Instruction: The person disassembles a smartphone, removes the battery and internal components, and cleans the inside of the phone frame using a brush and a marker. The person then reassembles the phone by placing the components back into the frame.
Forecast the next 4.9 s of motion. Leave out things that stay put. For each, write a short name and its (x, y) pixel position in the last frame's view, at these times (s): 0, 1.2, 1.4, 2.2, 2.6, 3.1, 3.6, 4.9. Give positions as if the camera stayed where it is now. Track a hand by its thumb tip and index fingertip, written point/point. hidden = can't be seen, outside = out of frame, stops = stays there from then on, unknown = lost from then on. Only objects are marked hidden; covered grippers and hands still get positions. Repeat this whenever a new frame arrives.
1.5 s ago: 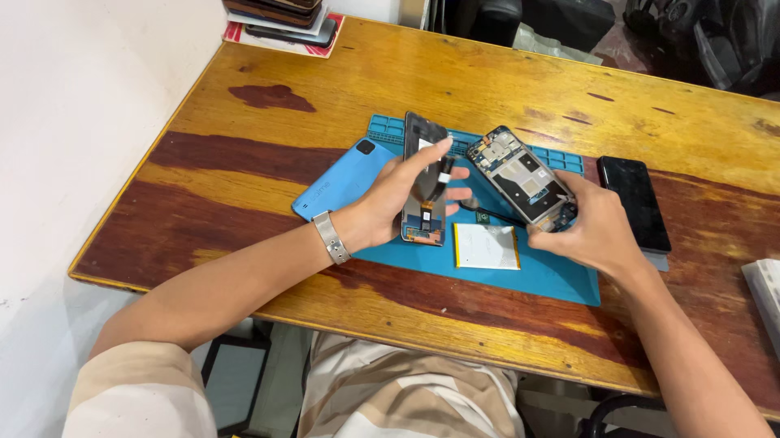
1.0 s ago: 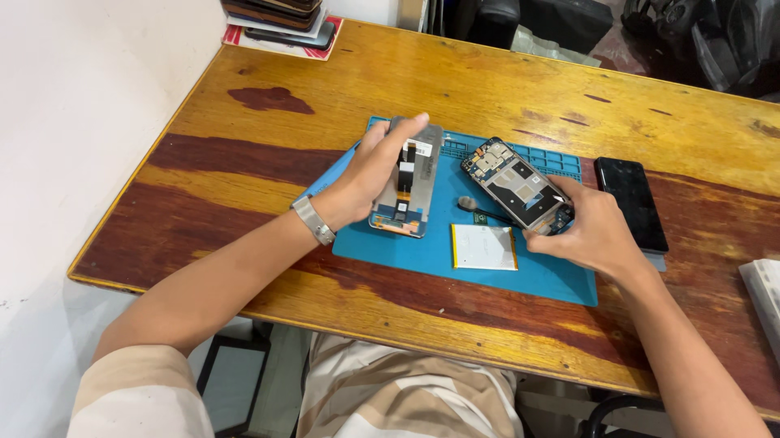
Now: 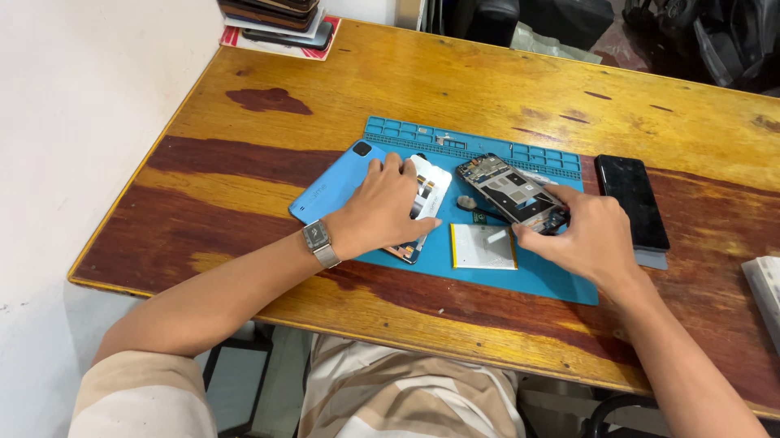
phone display panel with flex cable: (422, 204) (417, 236) stops
phone frame with motherboard: (512, 195) (535, 175) (527, 176) (426, 129) (413, 123) (487, 235) (436, 148) (486, 199)
white battery with yellow edges: (483, 247) (483, 247) (483, 247) (483, 247) (483, 247) (483, 247) (483, 247) (529, 205)
black-handled brush: (491, 213) (491, 213) (491, 213) (500, 217) (538, 191) (527, 176) (556, 171) (556, 171)
red-handled craft knife: hidden hidden hidden hidden (561, 198) (534, 231) (528, 230) (548, 217)
small blue circuit board: (555, 221) (576, 212) (580, 211) (447, 189) (421, 183) (485, 297) (458, 203) (511, 259)
blue phone back cover: (334, 183) (332, 219) (318, 180) (339, 177) stops
small green chip: (479, 218) (479, 218) (479, 218) (479, 218) (479, 218) (479, 218) (479, 218) (532, 193)
left hand: (432, 229)/(403, 176) (398, 178)/(410, 158) (385, 154)/(397, 139) (395, 104)/(409, 115) (387, 92)/(406, 102) (473, 211)/(472, 217) (407, 125)/(419, 137) (454, 182)/(462, 186)
right hand: (520, 233)/(552, 186) (559, 202)/(566, 180) (552, 211)/(562, 175) (525, 227)/(529, 207) (548, 212)/(561, 202) (486, 286)/(535, 163) (502, 282)/(498, 226) (518, 222)/(524, 228)

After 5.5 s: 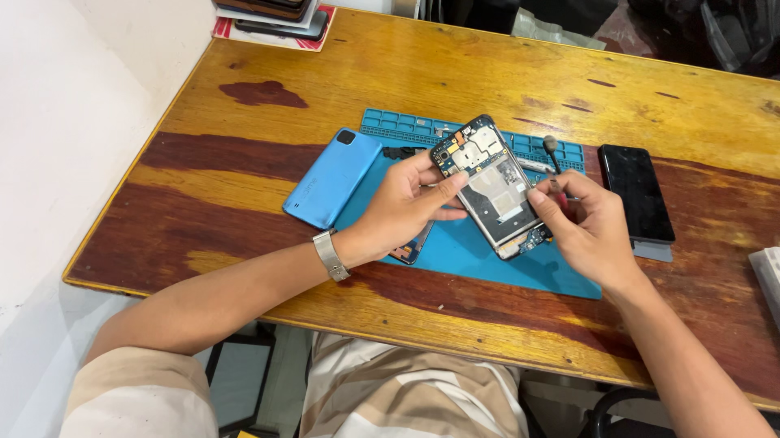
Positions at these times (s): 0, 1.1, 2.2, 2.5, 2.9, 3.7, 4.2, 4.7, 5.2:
phone display panel with flex cable: (411, 246) (411, 246) (411, 246) (411, 246) (411, 246) (399, 210) (350, 180) (346, 192) (341, 168)
phone frame with motherboard: (492, 187) (474, 162) (477, 193) (462, 149) (452, 128) (426, 85) (411, 67) (420, 84) (469, 155)
red-handled craft knife: (561, 198) (551, 208) (564, 218) (562, 209) (485, 242) hidden hidden hidden hidden
small blue circuit board: (534, 240) (522, 199) hidden hidden hidden (478, 121) (470, 96) (472, 112) hidden
left hand: (461, 179)/(472, 164) (441, 157)/(449, 142) (456, 189)/(453, 160) (433, 145)/(428, 117) (412, 117)/(410, 95) (379, 83)/(375, 58) (362, 70)/(355, 43) (376, 81)/(369, 54) (440, 139)/(439, 116)
right hand: (533, 195)/(533, 201) (512, 219)/(532, 171) (547, 236)/(547, 209) (533, 234)/(539, 175) (466, 259)/(482, 204) (414, 209)/(445, 180) (349, 155)/(350, 138) (354, 162)/(361, 139) (498, 229)/(530, 173)

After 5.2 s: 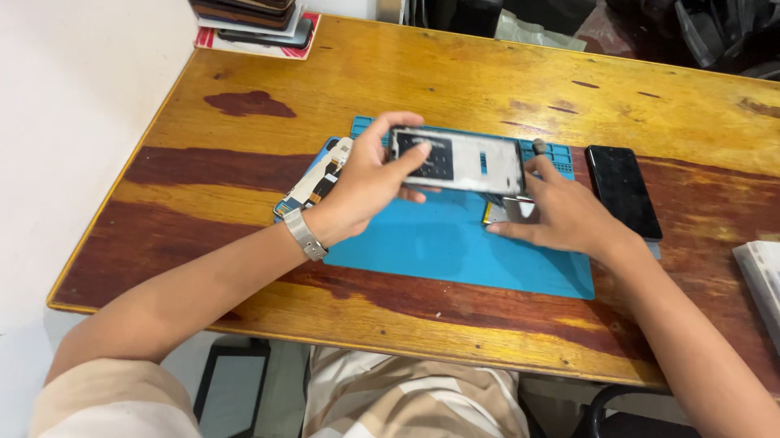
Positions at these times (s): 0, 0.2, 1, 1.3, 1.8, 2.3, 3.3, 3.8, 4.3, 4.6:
phone frame with motherboard: (457, 161) (455, 188) (447, 196) (449, 203) (455, 216) (462, 246) (460, 245) stops
white battery with yellow edges: (511, 214) (535, 180) (536, 172) stops
red-handled craft knife: hidden hidden (523, 186) (527, 194) (535, 184) (510, 196) (524, 196) (518, 200) (520, 198) (508, 202)
silver precision screwdriver: (512, 159) (512, 156) (520, 134) stops
small blue circuit board: hidden hidden hidden hidden hidden hidden (501, 212) (492, 211) (492, 207) (485, 193)
left hand: (427, 147)/(425, 124) (431, 172)/(432, 148) (423, 185)/(422, 163) (425, 200)/(419, 179) (422, 219)/(415, 198) (429, 265)/(422, 237) (444, 269)/(434, 223) (483, 214)/(479, 211) (479, 208)/(477, 206) (476, 238)/(472, 193)
right hand: (490, 232)/(520, 175) (526, 205)/(534, 161) (504, 201)/(500, 204) (503, 217)/(501, 206) (515, 204)/(510, 202) (487, 230)/(497, 210) (508, 218)/(495, 209) (504, 219)/(497, 211) (505, 212)/(496, 204) (515, 211)/(492, 188)

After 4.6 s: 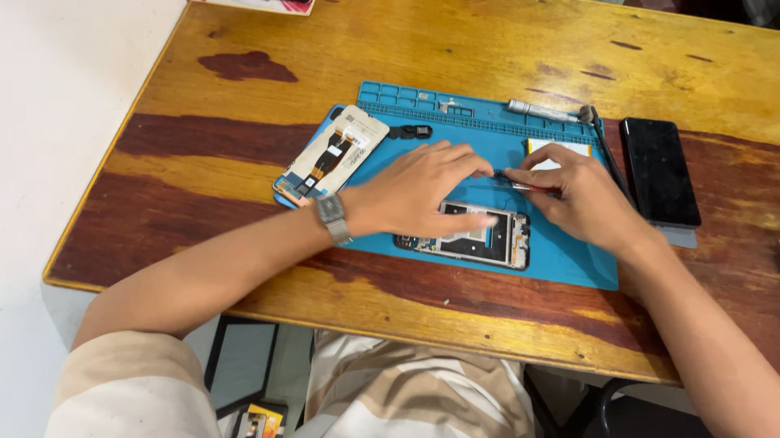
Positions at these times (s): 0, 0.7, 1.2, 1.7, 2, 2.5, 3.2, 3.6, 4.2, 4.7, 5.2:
phone frame with motherboard: (463, 236) (462, 231) (464, 230) (474, 202) (465, 207) stops
red-handled craft knife: (524, 187) (534, 223) (531, 221) (542, 183) (536, 192) (534, 190) (527, 194) (527, 195) (526, 196) (502, 189) (507, 192)
left hand: (487, 227)/(486, 177) (413, 264)/(437, 209) (412, 266)/(424, 217) (432, 174)/(424, 169) (433, 177)/(423, 164) (436, 184)/(430, 162) (461, 261)/(439, 222) (460, 262)/(441, 220) (461, 263)/(442, 219) (454, 280)/(454, 214) (453, 285)/(455, 213)
right hand: (531, 197)/(508, 171) (510, 284)/(510, 209) (528, 271)/(510, 209) (530, 202)/(519, 189) (516, 221)/(510, 189) (536, 201)/(516, 182) (537, 203)/(511, 184) (535, 203)/(511, 185) (538, 206)/(512, 186) (530, 205)/(500, 180) (537, 209)/(505, 183)

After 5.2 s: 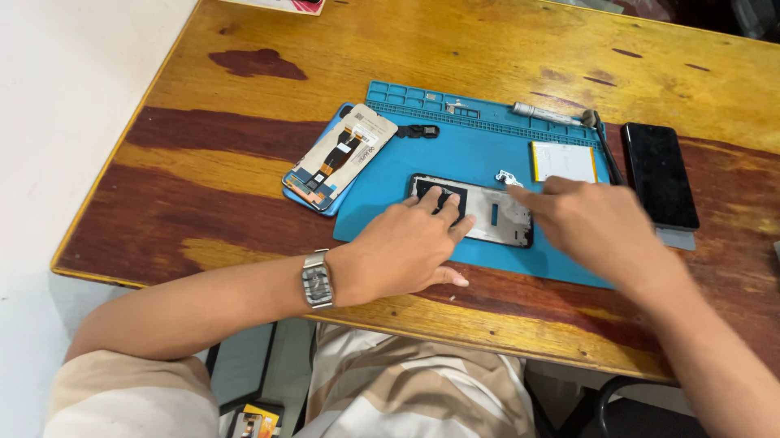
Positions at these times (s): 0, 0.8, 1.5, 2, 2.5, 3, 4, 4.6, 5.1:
red-handled craft knife: (514, 196) hidden hidden hidden hidden hidden (479, 207) (546, 122) (560, 161)
silver precision screwdriver: (547, 114) (547, 114) (547, 114) (547, 114) (547, 114) (547, 114) (547, 114) (534, 120) (526, 140)
left hand: (461, 287)/(464, 215) (464, 278)/(468, 222) (463, 280)/(464, 215) (465, 282)/(466, 225) (469, 278)/(458, 231) (468, 274)/(457, 230) (464, 271)/(459, 228) (472, 276)/(457, 235) (464, 270)/(454, 233)
right hand: (544, 213)/(512, 187) (495, 220)/(472, 183) (514, 215)/(478, 179) (542, 224)/(508, 195) (538, 222)/(498, 187) (534, 218)/(493, 184) (557, 216)/(514, 190) (543, 134)/(555, 124) (519, 166)/(523, 146)

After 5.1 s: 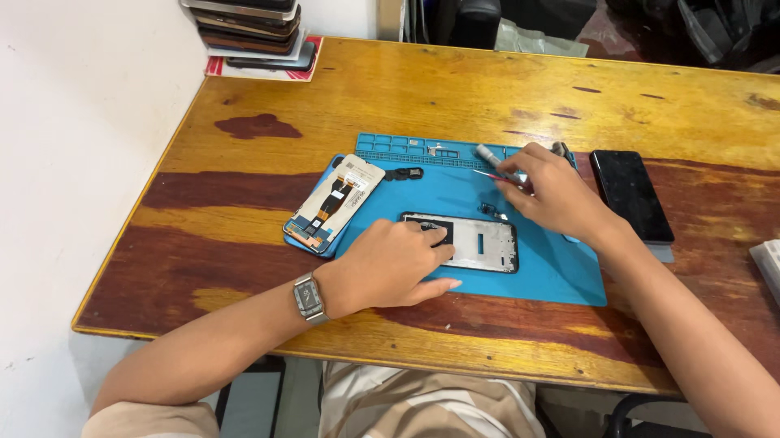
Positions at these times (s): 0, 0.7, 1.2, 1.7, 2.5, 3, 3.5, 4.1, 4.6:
red-handled craft knife: (500, 178) (459, 188) stops
silver precision screwdriver: (502, 165) (489, 169) (506, 217) (504, 225) (488, 238) (485, 226) (545, 233) (504, 232) (528, 233)
left hand: (453, 288)/(443, 254) (450, 317)/(435, 260) (475, 365)/(454, 256) (472, 366)/(455, 256) (471, 358)/(457, 259) (468, 356)/(454, 257) (470, 367)/(457, 259) (471, 369)/(455, 265) (469, 368)/(456, 265)
right hand: (499, 189)/(501, 171) (499, 195)/(505, 182) (476, 227)/(462, 216) (476, 232)/(463, 222) (452, 235)/(442, 221) (449, 226)/(442, 218) (504, 230)/(496, 228) (467, 229)/(474, 230) (487, 231)/(495, 232)

